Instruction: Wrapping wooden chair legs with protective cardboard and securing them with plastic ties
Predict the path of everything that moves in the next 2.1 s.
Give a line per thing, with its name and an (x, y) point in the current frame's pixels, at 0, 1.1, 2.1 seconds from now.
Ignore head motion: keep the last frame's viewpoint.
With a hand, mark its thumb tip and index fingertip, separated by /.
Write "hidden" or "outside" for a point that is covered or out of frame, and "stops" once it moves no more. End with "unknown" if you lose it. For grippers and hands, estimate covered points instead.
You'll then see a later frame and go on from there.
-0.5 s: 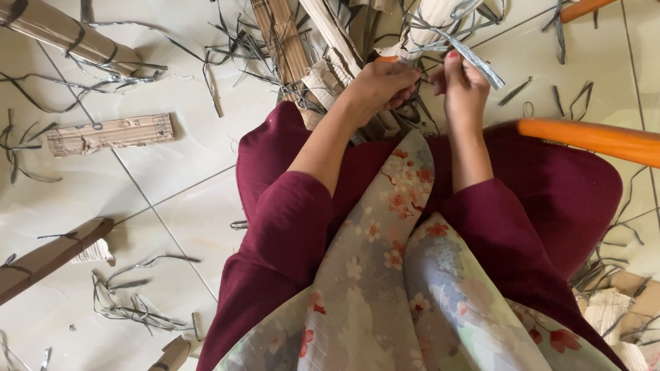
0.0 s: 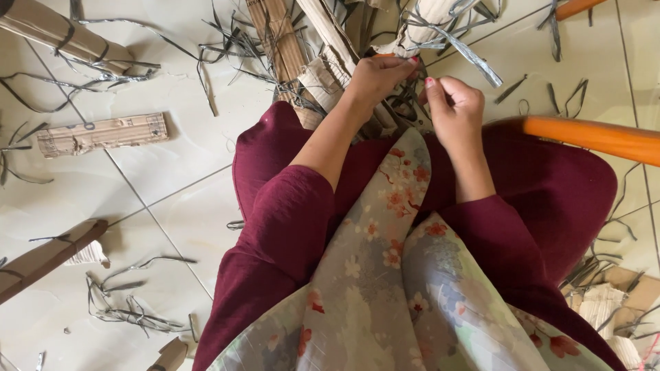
left hand: (413, 66)/(416, 73) (407, 65)/(399, 73) (403, 70)/(394, 83)
right hand: (429, 83)/(427, 102) (413, 72)/(412, 67) (413, 64)/(408, 62)

